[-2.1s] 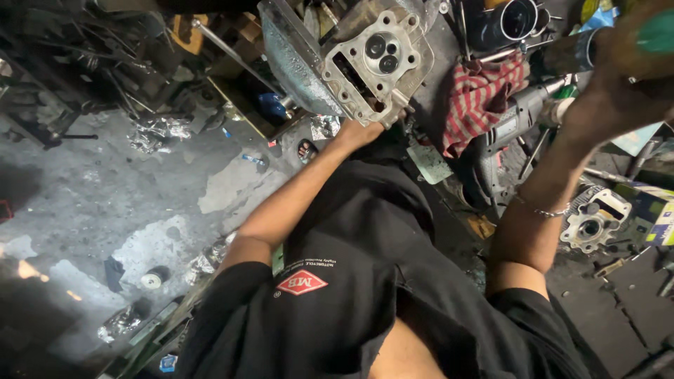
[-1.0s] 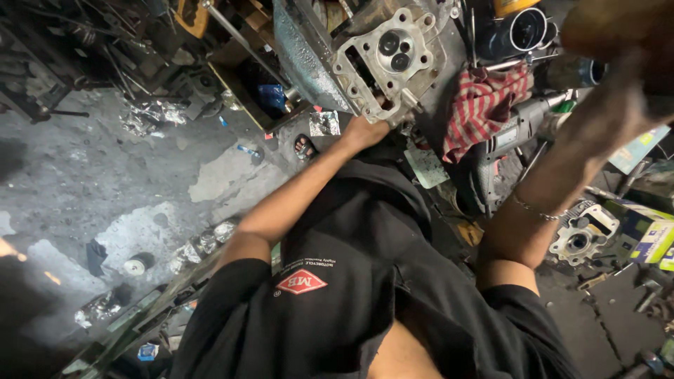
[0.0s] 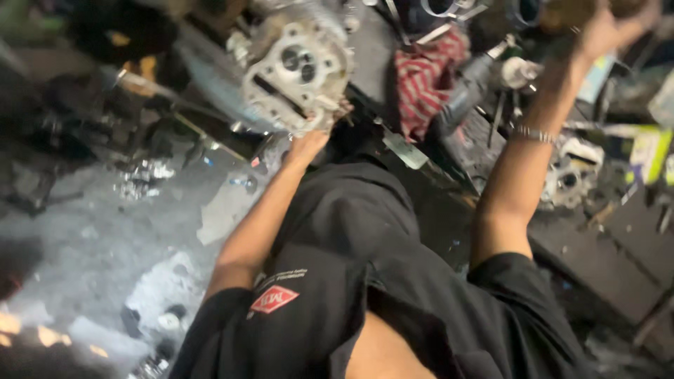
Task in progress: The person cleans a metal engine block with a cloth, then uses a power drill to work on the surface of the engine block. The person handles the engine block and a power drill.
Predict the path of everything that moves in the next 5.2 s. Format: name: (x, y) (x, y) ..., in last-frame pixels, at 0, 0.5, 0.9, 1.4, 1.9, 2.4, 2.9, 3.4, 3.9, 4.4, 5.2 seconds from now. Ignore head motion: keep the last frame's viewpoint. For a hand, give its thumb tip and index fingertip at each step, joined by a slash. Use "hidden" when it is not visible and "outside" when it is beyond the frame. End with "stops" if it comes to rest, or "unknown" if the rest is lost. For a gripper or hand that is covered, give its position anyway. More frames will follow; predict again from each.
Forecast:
plastic bottle of brown liquid with green cap: (595, 11) (578, 1) stops
left hand: (324, 102)/(339, 96) (344, 93)/(348, 82) (356, 105)/(356, 89) (352, 101)/(356, 87) (350, 93)/(356, 79) (357, 107)/(361, 92) (362, 97)/(364, 78) (358, 93)/(359, 75) (358, 96)/(359, 79) (363, 107)/(363, 90) (361, 100)/(360, 83)
right hand: outside (349, 70)/(367, 40) (351, 58)/(379, 21) (344, 78)/(356, 55) (346, 84)/(343, 72) (339, 71)/(363, 32) (347, 93)/(352, 70) (352, 100)/(355, 83) (351, 115)/(346, 102) (346, 80)/(342, 70) (353, 75)/(357, 55)

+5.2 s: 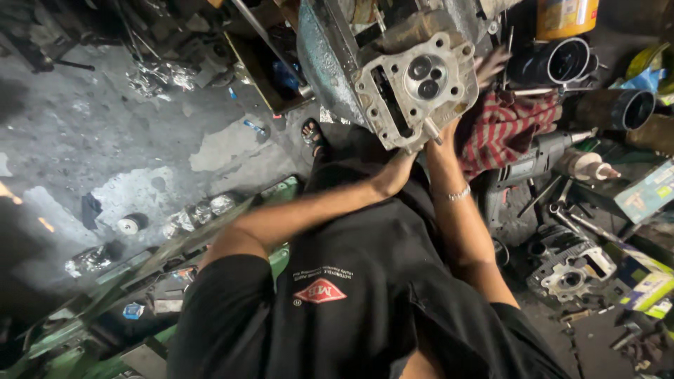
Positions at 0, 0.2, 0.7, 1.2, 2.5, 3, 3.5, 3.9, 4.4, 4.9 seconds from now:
grey power drill: (524, 164) (524, 164) (524, 164) (524, 164) (524, 164) (513, 170) (514, 232) (462, 229) (441, 203) (422, 169)
left hand: (424, 129)/(430, 111) (427, 105)/(432, 85) (423, 108)/(429, 89) (413, 121)/(420, 106) (333, 155)/(342, 156) (366, 164)/(373, 163) (454, 214)/(463, 205) (475, 207)/(465, 196) (463, 237)/(474, 211) (439, 161)/(434, 152)
right hand: (431, 105)/(442, 85) (423, 115)/(433, 97) (424, 103)/(429, 84) (441, 90)/(457, 68) (455, 189)/(490, 198) (465, 195)/(498, 187) (478, 276)/(497, 259) (455, 274)/(475, 254) (447, 219)/(433, 218) (426, 189)/(426, 182)

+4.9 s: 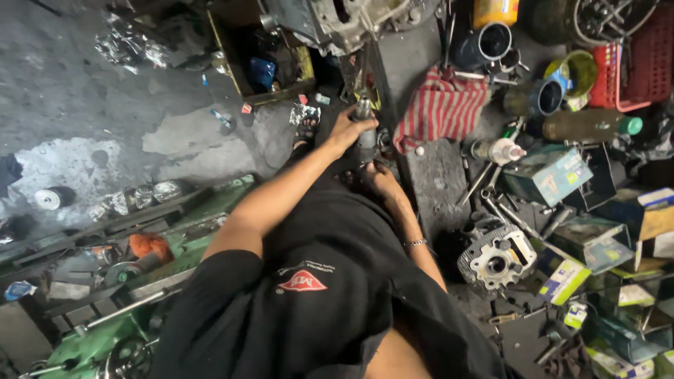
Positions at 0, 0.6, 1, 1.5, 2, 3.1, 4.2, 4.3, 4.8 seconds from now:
grey power drill: (364, 137) (364, 125) stops
left hand: (378, 121)/(375, 114) (378, 111)/(375, 102) (378, 109)/(374, 99) (377, 112)/(374, 99) (376, 109)/(372, 101) (381, 106)/(374, 102) (378, 96)/(372, 104) (378, 96)/(372, 104) (382, 98)/(376, 93)
right hand: (367, 160)/(369, 160) (368, 149)/(364, 153) (365, 147)/(360, 150) (365, 150)/(365, 148) (363, 146)/(364, 143) (350, 144)/(360, 143) (359, 148)/(366, 142) (359, 148)/(365, 142) (362, 148)/(360, 155)

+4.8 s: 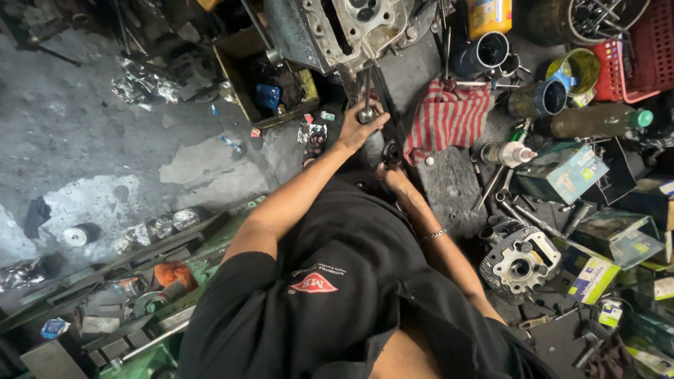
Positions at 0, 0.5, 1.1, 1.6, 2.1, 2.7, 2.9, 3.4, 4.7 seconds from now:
grey power drill: (374, 142) (374, 142) (377, 142) (379, 140) (379, 141) (381, 165) (383, 154) (379, 139) (380, 138)
left hand: (390, 115)/(384, 111) (391, 115)/(385, 112) (393, 113)/(388, 111) (393, 113)/(389, 110) (392, 111)/(388, 106) (384, 128)/(387, 105) (391, 125)/(394, 111) (346, 120)/(345, 119) (303, 170)/(300, 176)
right hand: (374, 163)/(373, 170) (378, 167)/(374, 166) (379, 164)/(375, 165) (381, 164)/(381, 159) (385, 167)/(385, 164) (379, 175)/(381, 176) (382, 174)/(373, 181) (381, 167)/(382, 173) (380, 167)/(380, 168)

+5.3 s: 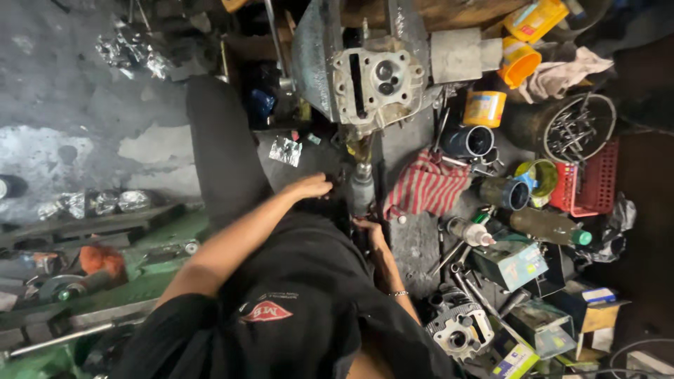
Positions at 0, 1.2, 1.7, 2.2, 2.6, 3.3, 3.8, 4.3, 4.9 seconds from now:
left hand: (335, 186)/(330, 192) (349, 179)/(354, 192) (351, 179)/(355, 191) (351, 179)/(358, 192) (350, 178)/(349, 181) (350, 178)/(350, 182) (349, 181)/(351, 179) (348, 178)/(346, 178) (347, 181)/(353, 182)
right hand: (355, 217)/(357, 223) (348, 219)/(344, 221) (344, 217)/(341, 216) (345, 216)/(343, 218) stops

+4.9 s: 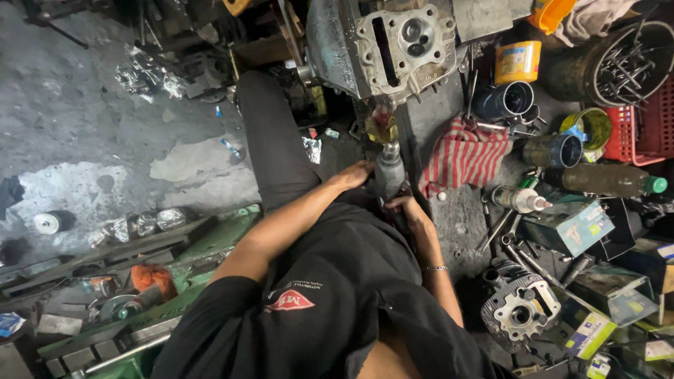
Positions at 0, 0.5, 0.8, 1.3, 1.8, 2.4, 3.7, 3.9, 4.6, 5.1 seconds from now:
left hand: (379, 164)/(385, 165) (380, 162)/(386, 164) (380, 161)/(382, 162) (378, 162)/(384, 162) (379, 157)/(386, 159) (382, 160)/(392, 152) (399, 105)/(412, 107) (399, 101)/(414, 104) stops
right hand: (384, 200)/(384, 203) (385, 201)/(388, 200) (383, 201)/(388, 202) (384, 198)/(385, 202) (385, 199)/(384, 203) (384, 200)/(384, 203) (386, 204)/(396, 208) stops

